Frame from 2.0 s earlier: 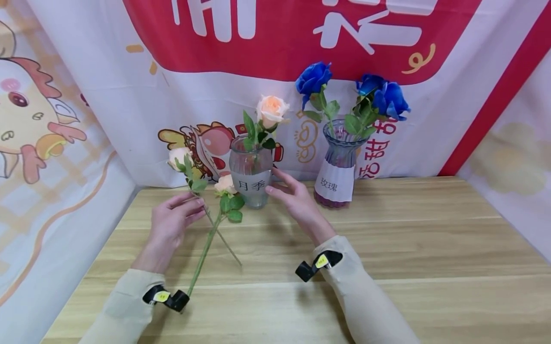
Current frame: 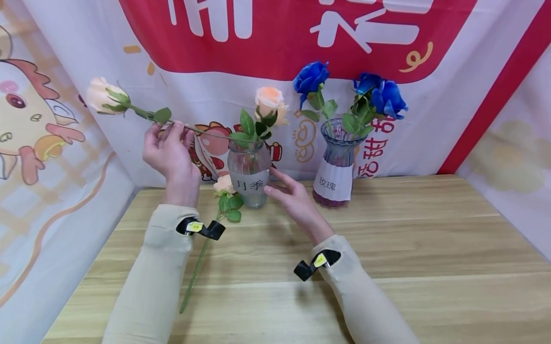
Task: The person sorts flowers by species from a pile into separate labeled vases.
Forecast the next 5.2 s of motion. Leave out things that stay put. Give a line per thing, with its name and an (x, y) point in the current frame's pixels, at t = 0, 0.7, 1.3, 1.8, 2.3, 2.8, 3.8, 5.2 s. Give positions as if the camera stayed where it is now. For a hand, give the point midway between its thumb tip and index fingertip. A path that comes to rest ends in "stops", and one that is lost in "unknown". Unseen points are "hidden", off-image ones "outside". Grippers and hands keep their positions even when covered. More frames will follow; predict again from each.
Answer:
peach rose with thin stem: (160, 118) (200, 113) (231, 121) (235, 130) stops
peach rose with thick stem: (219, 216) (219, 216) (219, 216) (219, 216) (219, 216) (219, 216) (211, 221) (172, 147)
left hand: (173, 120) (211, 123) (229, 131) (222, 139) (211, 172) (204, 207) (210, 215) (182, 146)

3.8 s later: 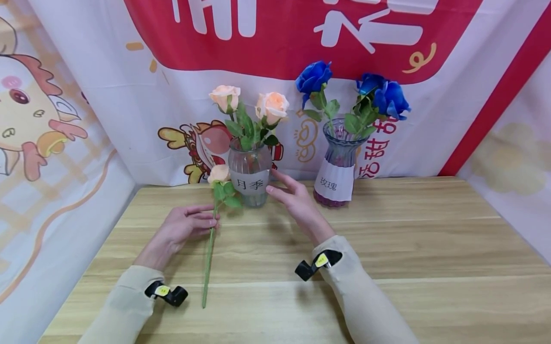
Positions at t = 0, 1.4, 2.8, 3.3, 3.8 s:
peach rose with thick stem: (214, 220) (176, 145) (177, 118) (208, 115) (215, 115)
left hand: (211, 213) (184, 145) (199, 126) (221, 129) (221, 129)

